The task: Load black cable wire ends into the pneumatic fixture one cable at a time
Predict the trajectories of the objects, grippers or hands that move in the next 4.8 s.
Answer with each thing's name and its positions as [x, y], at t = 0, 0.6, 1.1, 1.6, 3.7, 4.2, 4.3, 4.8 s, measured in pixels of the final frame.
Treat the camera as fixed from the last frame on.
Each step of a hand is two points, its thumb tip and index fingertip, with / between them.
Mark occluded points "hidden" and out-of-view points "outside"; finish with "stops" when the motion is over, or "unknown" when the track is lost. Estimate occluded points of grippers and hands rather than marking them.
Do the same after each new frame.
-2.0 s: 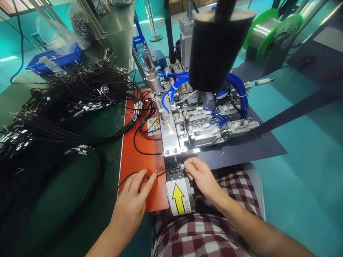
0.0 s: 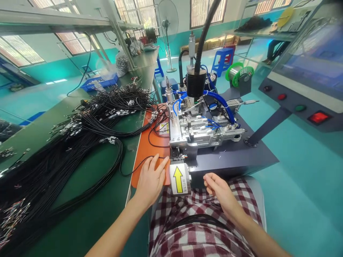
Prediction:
black cable with stripped wire ends: [137, 167] [138, 158] [129, 174] [113, 184] [115, 151] stops
left hand: [162, 170]/[168, 158] [161, 170]/[167, 158] [163, 171]/[167, 159] [154, 177]/[163, 162] [101, 169]/[106, 168] [106, 175]/[116, 166] [110, 172]/[119, 163] [120, 172]/[124, 159]
right hand: [204, 174]/[205, 182] [184, 152]/[186, 159] unknown

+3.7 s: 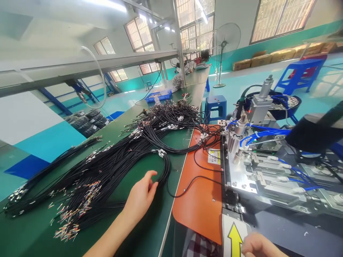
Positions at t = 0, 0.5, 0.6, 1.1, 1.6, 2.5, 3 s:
black cable with stripped wire ends: hidden hidden hidden hidden [155, 198] [154, 197] [170, 234]
left hand: [155, 181]/[158, 180] [156, 186]/[165, 179] [159, 184]/[167, 178] [170, 191]/[173, 177] [169, 190]/[174, 171] [166, 186]/[174, 167] [167, 185]/[180, 174]

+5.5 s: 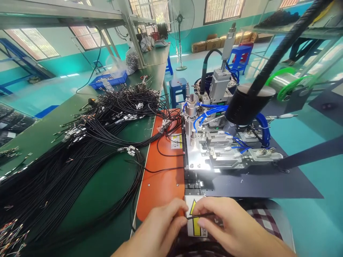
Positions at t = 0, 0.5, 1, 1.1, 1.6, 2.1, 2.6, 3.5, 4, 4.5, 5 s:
black cable with stripped wire ends: [180, 220] [177, 220] [175, 221] [186, 209] [191, 209] [192, 200] [193, 200] [193, 203] [192, 211] [189, 194] [188, 189]
left hand: [177, 202]/[183, 197] [161, 137]/[160, 133] [178, 182]/[181, 170] [192, 207]/[195, 200] [203, 205]/[204, 200] [204, 198]/[206, 189] [207, 197]/[205, 192] [210, 201]/[201, 204] [202, 192]/[203, 200] [202, 188]/[201, 194] [199, 186]/[199, 191]

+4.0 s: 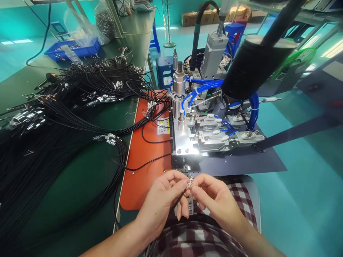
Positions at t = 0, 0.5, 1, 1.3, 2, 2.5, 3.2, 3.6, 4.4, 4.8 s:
black cable with stripped wire ends: [178, 198] [175, 182] [174, 176] [174, 177] [175, 178] [175, 179] [179, 185] [177, 183] stops
left hand: [189, 178]/[189, 186] [188, 175]/[188, 180] [186, 173]/[185, 178] [186, 174]/[185, 178] [187, 174]/[186, 178] [186, 175]/[187, 177] [195, 185]/[190, 189] [190, 179]/[186, 184] [188, 179]/[184, 184] [187, 178]/[183, 183]
right hand: [190, 186]/[192, 195] [188, 176]/[192, 187] [189, 167]/[192, 174] [187, 169]/[190, 177] [188, 173]/[191, 180] [188, 174]/[192, 184] [192, 180]/[194, 188] [193, 178]/[193, 182] [188, 178]/[190, 183] [186, 178]/[188, 183]

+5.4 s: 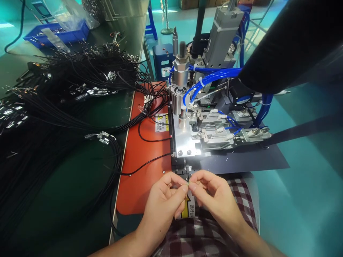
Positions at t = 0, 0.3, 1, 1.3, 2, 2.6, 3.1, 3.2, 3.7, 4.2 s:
black cable with stripped wire ends: [176, 188] [176, 189] [177, 190] [180, 200] [176, 171] [178, 170] stops
left hand: [188, 183]/[185, 189] [188, 183]/[185, 189] [193, 185]/[187, 192] [191, 205]/[201, 206] [173, 177]/[187, 168] stops
right hand: [187, 183]/[190, 188] [188, 182]/[191, 188] [193, 185]/[192, 192] [194, 191]/[200, 203] [193, 165]/[196, 173] [193, 165]/[195, 172] [196, 167]/[195, 172] [195, 166]/[195, 172] [193, 165]/[194, 174] [195, 166]/[193, 170]

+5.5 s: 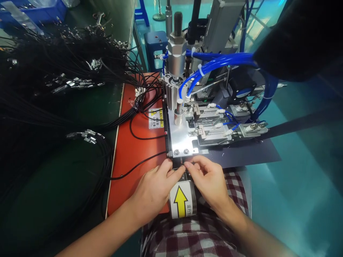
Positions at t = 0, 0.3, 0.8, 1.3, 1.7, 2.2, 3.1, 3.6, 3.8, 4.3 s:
black cable with stripped wire ends: [175, 169] [181, 168] [182, 168] [182, 169] [182, 168] [182, 168] [181, 167] [173, 171] [175, 170] [175, 169]
left hand: [170, 177]/[183, 166] [167, 177]/[180, 171] [168, 177]/[180, 173] [170, 177]/[180, 172] [170, 176]/[181, 170] [171, 175]/[181, 169] [173, 179]/[184, 169] [163, 174]/[173, 170] stops
right hand: [186, 162]/[188, 169] [186, 164]/[188, 169] [191, 162]/[191, 170] [192, 172]/[191, 173] [193, 167]/[192, 172] [188, 161]/[191, 169] stops

